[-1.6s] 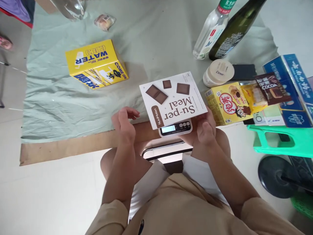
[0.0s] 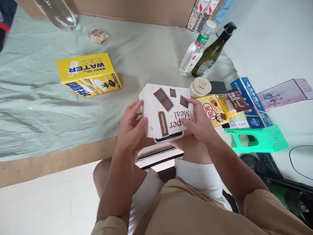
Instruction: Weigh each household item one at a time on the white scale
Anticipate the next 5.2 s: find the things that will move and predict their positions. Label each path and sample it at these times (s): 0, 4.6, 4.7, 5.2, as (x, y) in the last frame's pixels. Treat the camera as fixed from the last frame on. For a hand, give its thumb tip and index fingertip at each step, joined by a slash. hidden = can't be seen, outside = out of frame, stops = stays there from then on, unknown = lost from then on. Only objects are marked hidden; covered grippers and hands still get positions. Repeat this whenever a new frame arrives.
white Super Meal box: (167, 111) (230, 70) stops
yellow WATER box: (89, 75) (122, 58) (151, 72) (167, 103)
left hand: (149, 120)/(145, 103) (86, 101)/(93, 67) (109, 115)/(121, 81) (112, 90)/(142, 103)
right hand: (178, 119)/(185, 102) (152, 76)/(152, 68) (181, 86)/(176, 79) (195, 110)/(183, 105)

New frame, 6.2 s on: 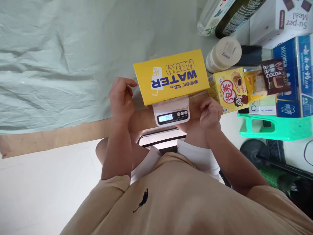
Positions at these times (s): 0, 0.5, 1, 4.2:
left hand: (133, 82)/(135, 89) (128, 83)/(133, 89) (138, 89)/(136, 95) (120, 74)/(124, 70)
right hand: (209, 103)/(201, 111) (210, 103)/(201, 111) (205, 107)/(198, 101) unknown

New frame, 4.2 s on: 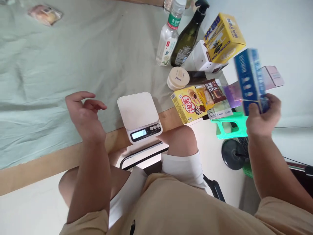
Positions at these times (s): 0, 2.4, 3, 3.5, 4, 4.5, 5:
blue toothpaste box: hidden (127, 114) (124, 114) (110, 99) (50, 106) (58, 124) (66, 119)
left hand: (78, 104)/(88, 99) (54, 104)/(73, 94) (56, 103)/(75, 96) (2, 115)/(36, 113) (31, 117)/(45, 118) (48, 126)/(55, 127) (27, 139)/(0, 116)

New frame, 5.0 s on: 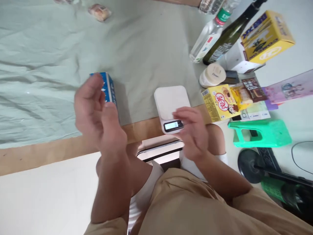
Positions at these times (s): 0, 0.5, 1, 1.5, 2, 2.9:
brown cocoa packet: (254, 89) (254, 89) (260, 84) (214, 92) (176, 103) (128, 118)
left hand: (112, 102)/(97, 79) (257, 106)/(251, 96) (284, 91)/(262, 87) (243, 118)/(229, 94) (181, 116)/(177, 97) (152, 112)/(157, 112)
right hand: (178, 130)/(173, 115) (264, 119)/(274, 107) (251, 104)/(262, 89) (214, 120)/(220, 98) (185, 121)/(182, 105) (200, 116)/(194, 108)

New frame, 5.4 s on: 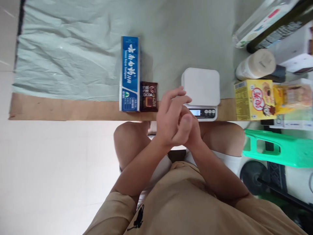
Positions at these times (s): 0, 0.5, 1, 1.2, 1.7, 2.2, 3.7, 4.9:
clear-wrapped pastry: (297, 95) (297, 95) (305, 88) outside (233, 80) (219, 85) (199, 78) (175, 92)
left hand: (189, 114)/(195, 102) (265, 125)/(264, 114) outside/(307, 88) outside (238, 99)/(235, 80) (182, 87)/(181, 95) (200, 92)/(199, 90) (207, 121)/(203, 129)
right hand: (172, 118)/(166, 111) (284, 131)/(294, 123) outside/(307, 91) outside/(309, 90) (233, 105)/(222, 85) (238, 117)/(226, 100) (196, 107)/(194, 83) (254, 139)/(240, 125)

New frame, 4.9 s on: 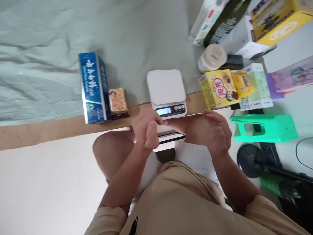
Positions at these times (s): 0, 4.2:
left hand: (152, 121)/(162, 128) (135, 94)/(151, 99)

